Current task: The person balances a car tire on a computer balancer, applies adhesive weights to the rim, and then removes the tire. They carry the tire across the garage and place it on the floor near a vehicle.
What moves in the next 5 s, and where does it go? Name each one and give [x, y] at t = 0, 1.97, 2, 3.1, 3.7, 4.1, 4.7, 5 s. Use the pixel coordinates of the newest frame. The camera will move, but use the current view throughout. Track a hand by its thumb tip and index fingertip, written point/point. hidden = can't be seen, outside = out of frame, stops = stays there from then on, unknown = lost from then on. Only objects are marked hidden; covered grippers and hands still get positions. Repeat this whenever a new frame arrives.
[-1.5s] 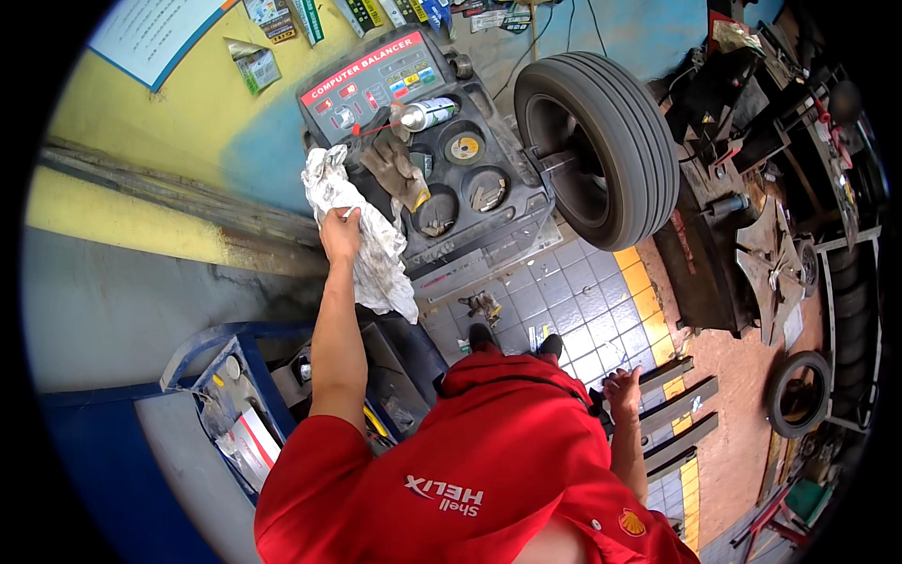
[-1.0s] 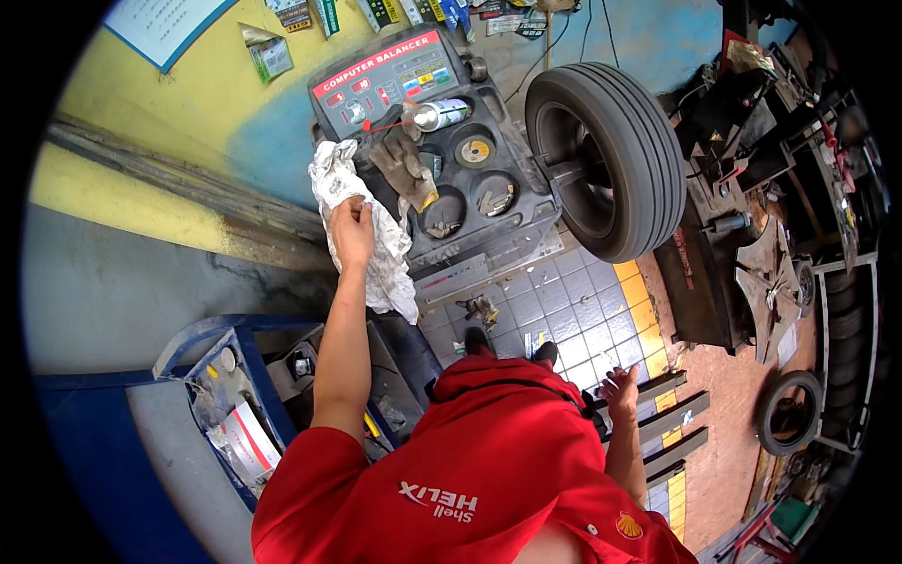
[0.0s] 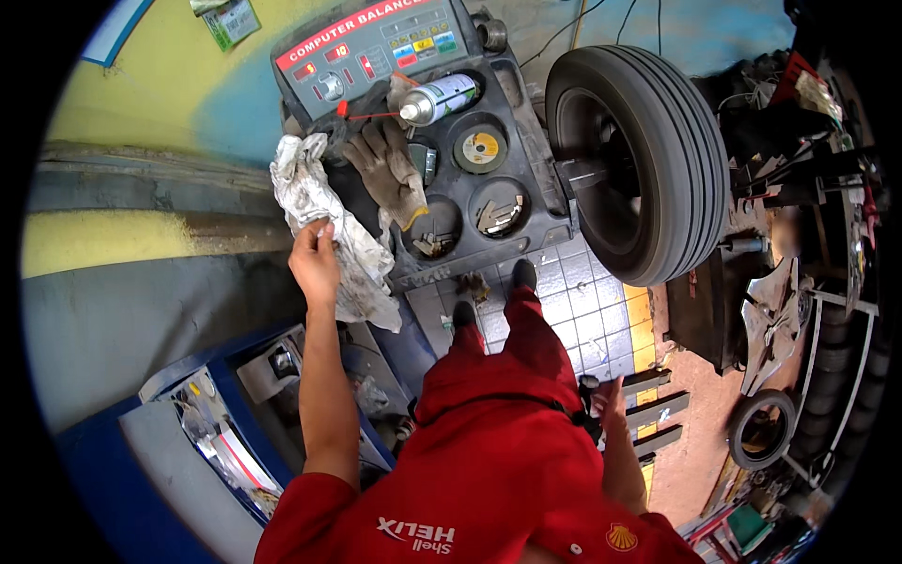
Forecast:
long wheel weight strip with yellow backing: hidden hidden hidden hidden [216, 413] [357, 368] [503, 313] [502, 309]
left hand: [329, 225]/[324, 222] [242, 464]/[231, 466] [241, 467]/[228, 468] [230, 442]/[229, 440] [194, 441]/[191, 425] [332, 398]/[311, 376] [499, 333]/[491, 307] [495, 315]/[496, 307]
right hand: [623, 375]/[600, 383] [614, 137]/[588, 130] [614, 138]/[588, 130] [613, 162]/[588, 159] [412, 322]/[385, 308] [427, 349]/[396, 327] [520, 317]/[507, 297] [751, 188]/[746, 185]

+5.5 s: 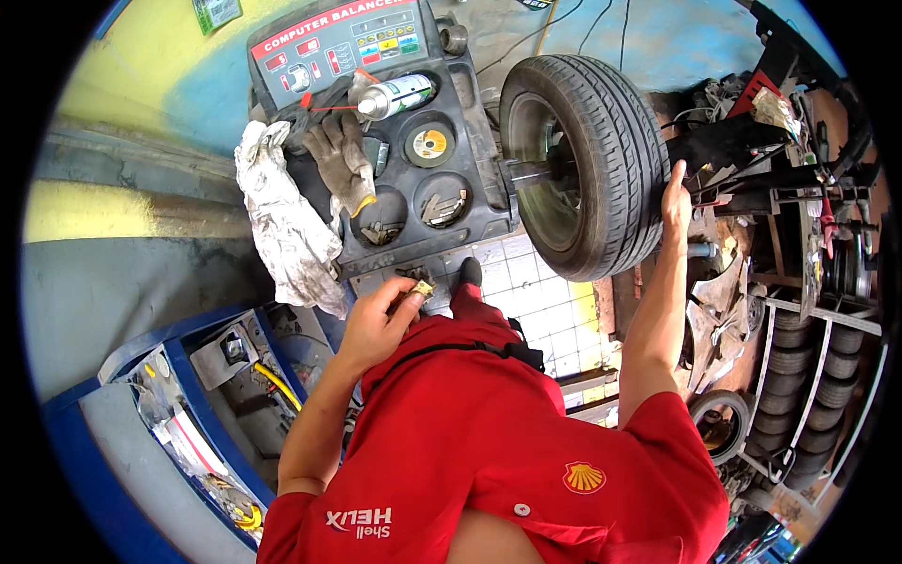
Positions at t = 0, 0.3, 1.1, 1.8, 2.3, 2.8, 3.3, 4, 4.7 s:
long wheel weight strip with yellow backing: [420, 289] [417, 291] [411, 294] [410, 295] [413, 286] [409, 289] [411, 295] [405, 296] [401, 264]
left hand: [417, 298]/[417, 291] [416, 301]/[414, 292] [410, 302]/[408, 296] [412, 304]/[407, 294] [413, 295]/[409, 287] [407, 297]/[406, 290] [410, 301]/[407, 292] [407, 300]/[404, 293] [409, 269]/[403, 259]
right hand: [679, 161]/[668, 187] [673, 124]/[666, 151] [691, 161]/[682, 177] [677, 145]/[674, 171] [685, 180]/[677, 205] [683, 197]/[673, 217] [687, 191]/[673, 212] [690, 175]/[681, 200] [603, 128]/[620, 121]

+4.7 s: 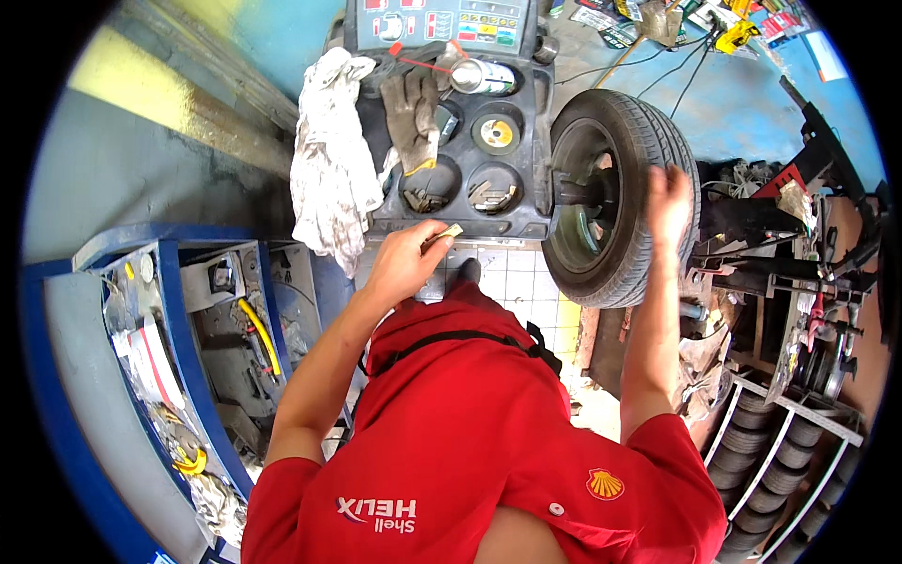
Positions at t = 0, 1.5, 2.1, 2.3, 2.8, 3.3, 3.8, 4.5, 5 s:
long wheel weight strip with yellow backing: [445, 234] [445, 85] [452, 168] [472, 220] [444, 98] [419, 95] stops
thin metal blade: hidden hidden [464, 166] [482, 195] [542, 212] [548, 212] [548, 206] [491, 170] [478, 165]
left hand: [449, 241]/[443, 231] [447, 101]/[429, 97] [446, 190]/[438, 200] [469, 236]/[460, 242] [429, 123]/[423, 106] [430, 129]/[424, 124] [428, 125]/[427, 114] [454, 152]/[454, 141] [460, 155]/[453, 150]
right hand: [653, 170]/[667, 168] [507, 176]/[507, 167] [473, 178]/[458, 184] [481, 197]/[467, 205] [541, 212]/[529, 218] [549, 230]/[536, 236] [548, 224]/[539, 229] [500, 188]/[498, 191] [485, 179]/[476, 189]

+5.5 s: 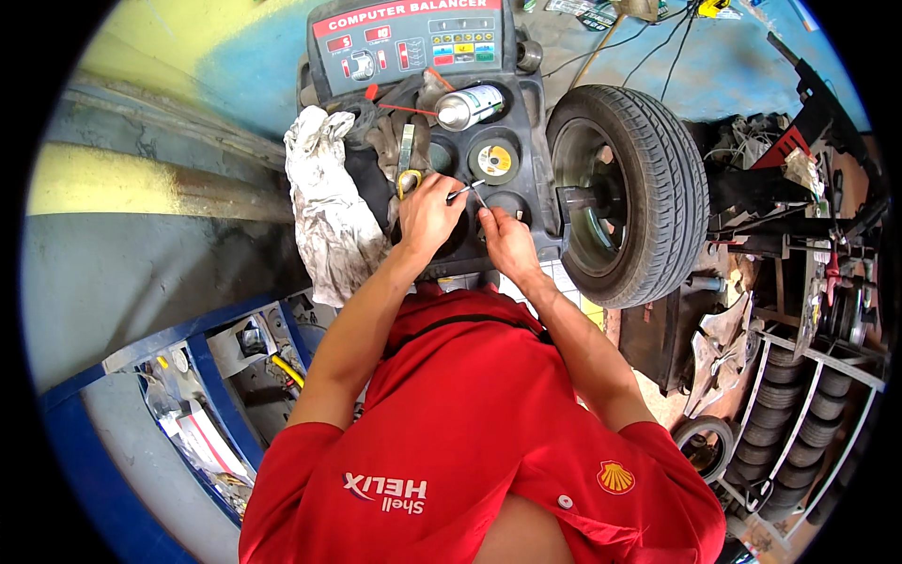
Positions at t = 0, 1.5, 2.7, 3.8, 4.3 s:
thin metal blade: [478, 197] [476, 203] [512, 174] stops
small adhesive wheel weight piece: [464, 189] [466, 190] [446, 229] [497, 284] [548, 344]
left hand: [464, 194]/[456, 188] [459, 190]/[453, 187] [450, 241]/[447, 235] [488, 297]/[497, 281] [539, 349]/[542, 329]
right hand: [484, 211]/[487, 220] [480, 224]/[494, 230] [506, 212]/[508, 206] [502, 292]/[501, 287] [555, 356]/[553, 347]

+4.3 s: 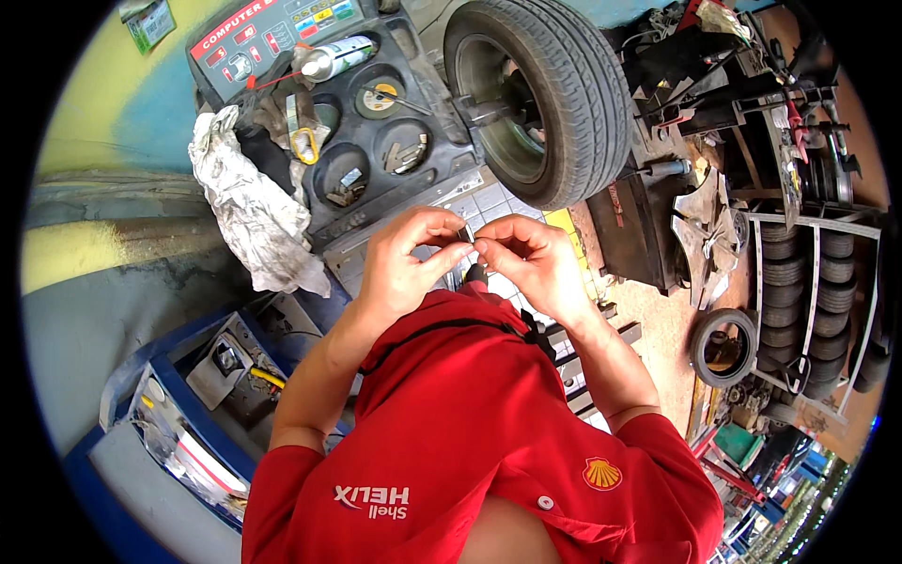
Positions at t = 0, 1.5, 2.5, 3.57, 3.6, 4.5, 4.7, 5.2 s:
car tire on alloy rim: [538, 102] [538, 102] [538, 102] [553, 117] stops
small adhesive wheel weight piece: [469, 237] [538, 301] hidden hidden hidden hidden hidden hidden
left hand: [463, 247]/[456, 222] [523, 305]/[535, 278] [557, 223]/[527, 198] unknown
right hand: [482, 247]/[479, 240] [558, 288]/[528, 288] [504, 105]/[504, 97] [526, 90]/[531, 87] [525, 91]/[530, 88] [534, 85]/[535, 79] [535, 87]/[536, 81] [536, 81]/[541, 71]

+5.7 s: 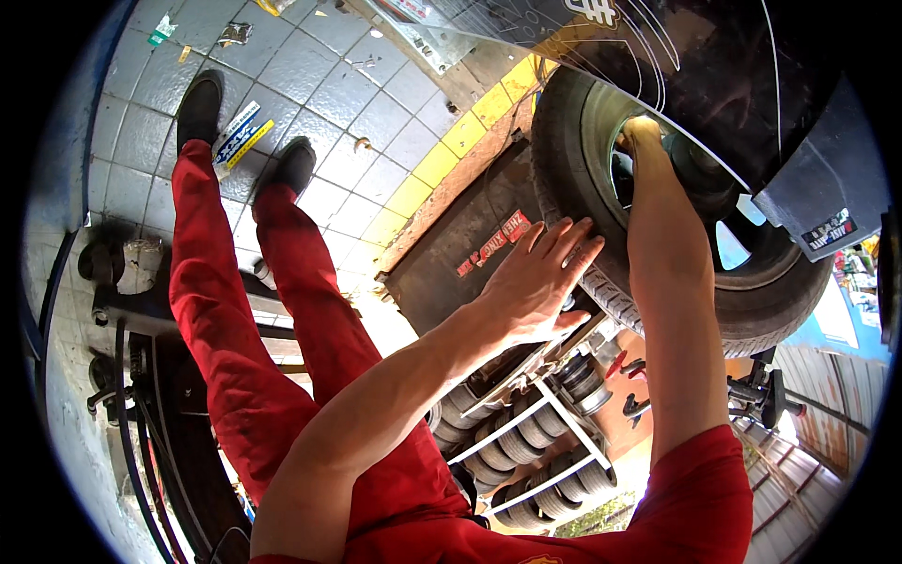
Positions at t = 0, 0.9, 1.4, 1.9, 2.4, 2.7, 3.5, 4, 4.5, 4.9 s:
car tire on alloy rim: [684, 211] [697, 220] [740, 206] [729, 210] [692, 184] stops
left hand: [582, 312]/[598, 237] [569, 321]/[591, 240] [486, 282]/[507, 223] [61, 228]/[60, 149] unknown
right hand: [619, 128]/[620, 129] [603, 127]/[597, 129] [613, 203]/[630, 174] [763, 291]/[786, 316] unknown

